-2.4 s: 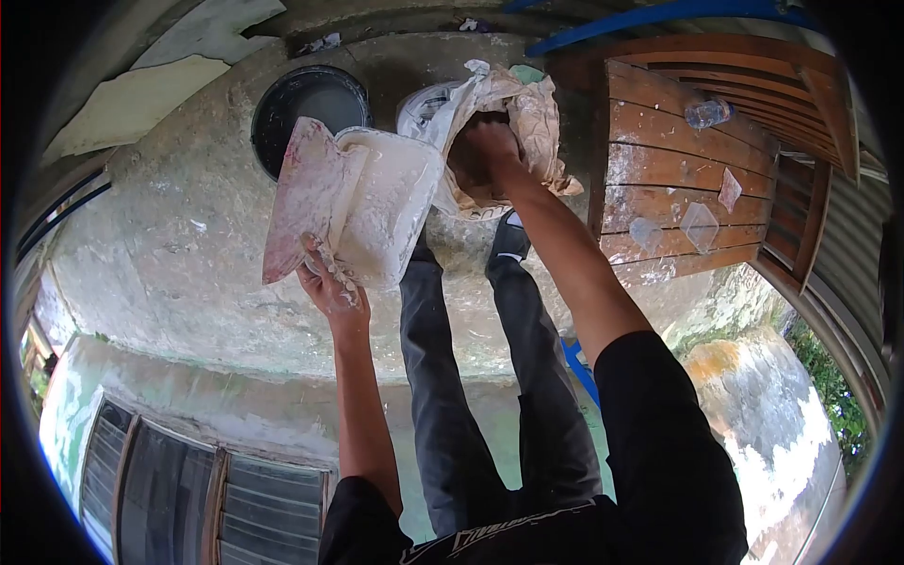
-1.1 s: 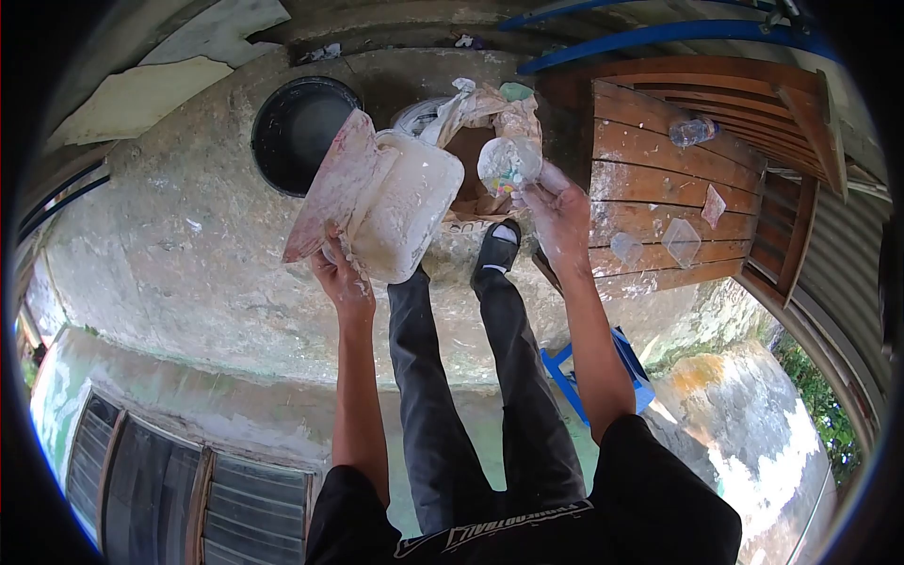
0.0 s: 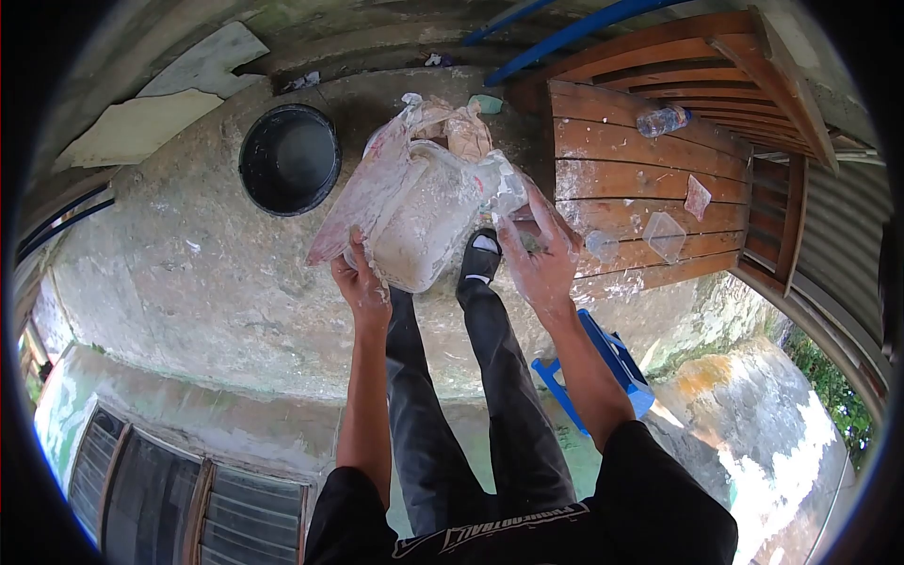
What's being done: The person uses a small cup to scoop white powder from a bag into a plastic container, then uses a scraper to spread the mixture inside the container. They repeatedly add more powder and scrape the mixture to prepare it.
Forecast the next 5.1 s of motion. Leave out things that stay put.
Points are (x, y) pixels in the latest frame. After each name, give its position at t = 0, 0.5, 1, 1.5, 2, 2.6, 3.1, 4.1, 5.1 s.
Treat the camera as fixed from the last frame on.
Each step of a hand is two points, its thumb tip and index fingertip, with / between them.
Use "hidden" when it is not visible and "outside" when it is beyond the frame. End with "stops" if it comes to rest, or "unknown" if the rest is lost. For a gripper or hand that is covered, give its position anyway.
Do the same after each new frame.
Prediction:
plaster-coated rectangular plastic container: (424, 219) (425, 222) (411, 232) (406, 235) (439, 232) (478, 232) (535, 266) hidden hidden
wide pink plaster-stained scraper: (364, 191) (368, 199) (355, 208) (354, 210) (383, 207) (417, 197) (498, 214) hidden hidden
small powder-dusted clear plastic cup: (494, 185) (433, 230) (453, 208) (469, 203) (513, 213) (580, 188) (588, 204) hidden hidden
left hand: (355, 235)/(358, 228) (359, 240)/(363, 230) (350, 248)/(348, 235) (346, 251)/(350, 239) (373, 245)/(377, 234) (409, 242)/(407, 228) (474, 259)/(461, 232) unknown
right hand: (501, 228)/(521, 181) (451, 268)/(458, 214) (465, 245)/(481, 196) (473, 235)/(495, 190) (522, 246)/(542, 206) (589, 187)/(591, 179) (619, 204)/(626, 187) unknown

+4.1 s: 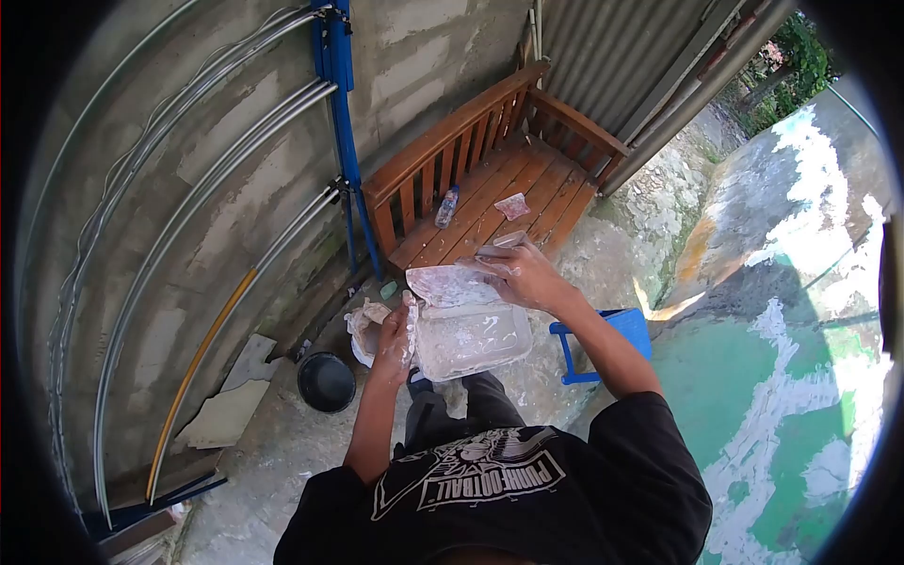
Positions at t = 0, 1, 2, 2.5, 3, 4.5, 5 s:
plaster-coated rectangular plastic container: (472, 336) (455, 374) (577, 368) (570, 368) (556, 366) (401, 372) (371, 383)
wide pink plaster-stained scraper: (455, 285) (441, 352) (599, 330) (575, 343) (560, 327) (374, 367) (329, 351)
left hand: (407, 299)/(430, 300) (395, 311)/(423, 321) (535, 319)/(547, 316) (527, 320)/(538, 320) (505, 317)/(523, 321) (318, 318)/(356, 323) (291, 336)/(324, 336)
right hand: (491, 284)/(464, 260) (497, 348)/(454, 331) (636, 340)/(622, 318) (611, 347)/(594, 329) (601, 332)/(584, 311) (435, 366)/(380, 356) (390, 345)/(337, 331)

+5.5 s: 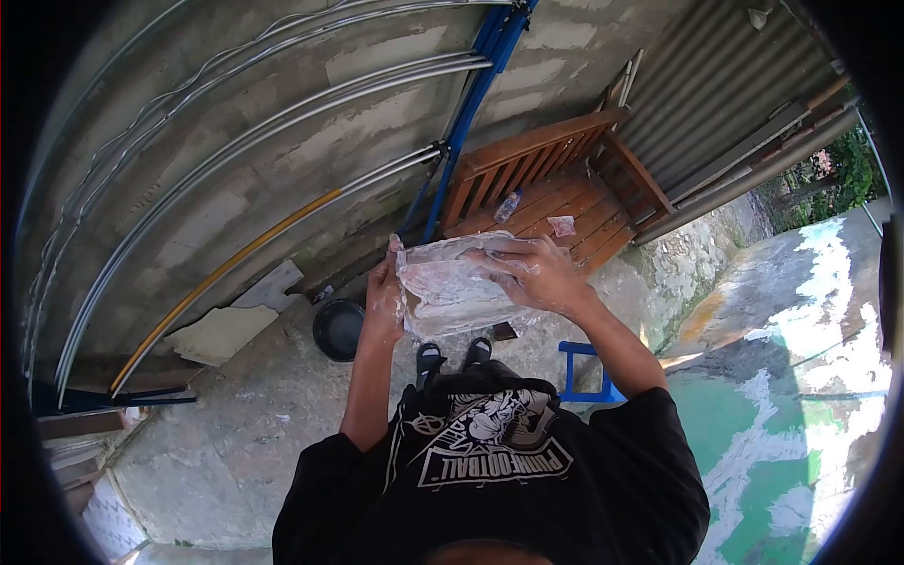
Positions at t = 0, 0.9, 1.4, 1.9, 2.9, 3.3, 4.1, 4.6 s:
plaster-coated rectangular plastic container: (459, 299) (436, 308) (460, 280) (496, 252) (412, 297) (391, 309) (375, 330) (369, 325)
wide pink plaster-stained scraper: (449, 277) (414, 273) (445, 252) (467, 205) (379, 291) (362, 307) (344, 330) (338, 323)
left hand: (393, 240)/(427, 258) (361, 262)/(393, 275) (385, 248)/(415, 252) (438, 236)/(444, 228) (387, 305)/(376, 304) (371, 321)/(363, 320) (353, 343)/(343, 345) (344, 338)/(337, 338)
right hand: (507, 277)/(467, 253) (464, 263)/(421, 246) (487, 240)/(452, 228) (495, 193)/(468, 180) (481, 277)/(491, 265) (469, 276)/(473, 266) (412, 313)/(413, 310) (414, 314)/(415, 314)

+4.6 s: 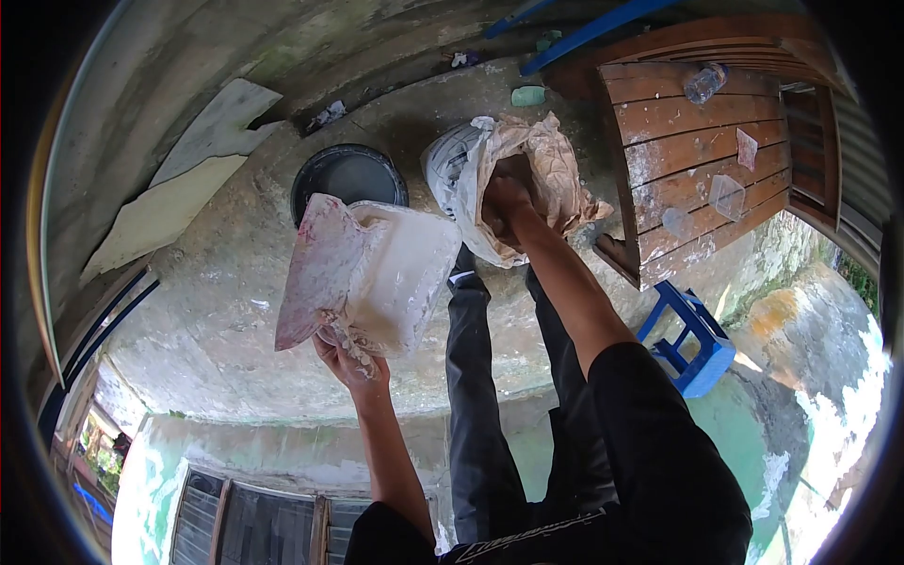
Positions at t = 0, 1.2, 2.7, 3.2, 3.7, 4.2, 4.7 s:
plaster-coated rectangular plastic container: (398, 277) (497, 252) (542, 269) (547, 272) (567, 262) (594, 257) (723, 367)
wide pink plaster-stained scraper: (318, 270) (423, 245) (479, 247) (485, 249) (501, 244) (540, 236) (727, 307)
small powder-dusted clear plastic cup: hidden (606, 232) (600, 284) (613, 271) (676, 194) (646, 169) hidden
left hand: (332, 327)/(315, 308) (424, 300)/(426, 285) (471, 308)/(480, 300) (477, 307)/(487, 305) (493, 298)/(497, 286) (532, 283)/(532, 267) (693, 357)/(689, 335)
right hand: (492, 197)/(492, 195) (608, 274)/(638, 214) (608, 316)/(625, 283) (622, 298)/(640, 265) (702, 219)/(690, 189) (655, 168)/(652, 157) (819, 352)/(856, 298)

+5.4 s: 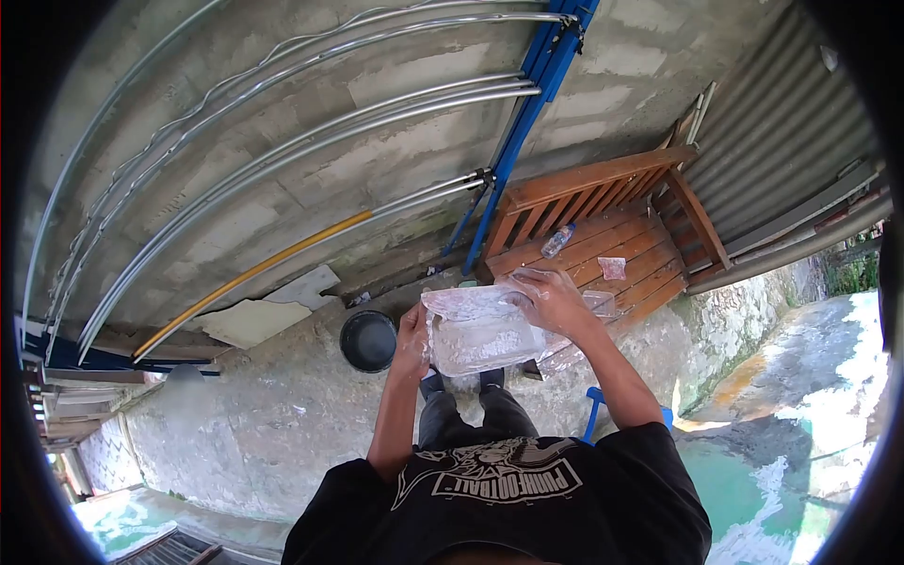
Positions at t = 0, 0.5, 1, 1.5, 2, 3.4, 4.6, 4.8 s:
plaster-coated rectangular plastic container: (484, 336) (452, 340) (446, 341) (434, 348) (428, 342) (427, 349) (437, 338) (432, 330)
wide pink plaster-stained scraper: (472, 302) (440, 311) (423, 301) (417, 325) (407, 305) (410, 324) (418, 301) (423, 305)
left hand: (424, 302)/(446, 303) (389, 284)/(420, 295) (375, 295)/(404, 297) (357, 294)/(391, 302) (353, 293)/(385, 299) (354, 300)/(386, 306) (363, 289)/(396, 294) (354, 283)/(389, 291)
right hand: (515, 301)/(502, 281) (491, 309)/(479, 285) (481, 305)/(467, 280) (474, 323)/(466, 299) (466, 306)/(456, 279) (464, 322)/(450, 303) (476, 300)/(462, 279) (478, 306)/(465, 285)

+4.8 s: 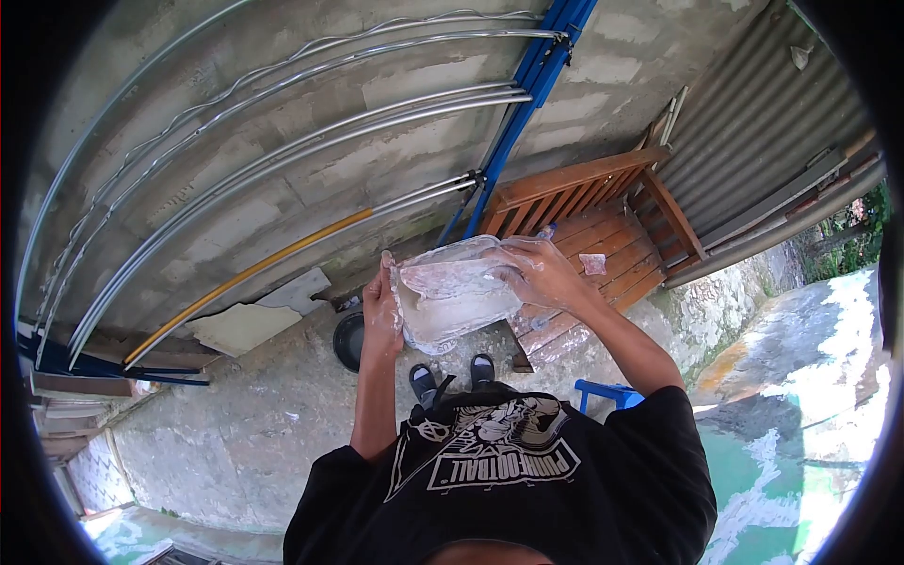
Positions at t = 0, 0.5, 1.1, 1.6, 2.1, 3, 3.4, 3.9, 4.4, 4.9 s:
plaster-coated rectangular plastic container: (458, 299) (460, 294) (461, 293) (464, 296) (467, 305) (483, 321) (477, 321) (473, 319) stops
wide pink plaster-stained scraper: (452, 275) (448, 282) (448, 281) (451, 283) (454, 289) (466, 285) (459, 309) (462, 313) (451, 278) (461, 278)
left hand: (386, 259)/(416, 267) (390, 255)/(420, 263) (393, 256)/(421, 266) (394, 258)/(419, 268) (398, 265)/(425, 275) (408, 281)/(432, 286) (401, 283)/(430, 289) (406, 288)/(425, 287) (404, 281)/(428, 285) (403, 273)/(430, 279)
right hand: (500, 275)/(489, 256) (496, 276)/(486, 257) (495, 276)/(483, 258) (502, 279)/(489, 258) (499, 286)/(489, 265) (526, 279)/(518, 259) (510, 301)/(499, 283) (510, 304)/(498, 285) (507, 273)/(494, 258) (514, 277)/(503, 258)

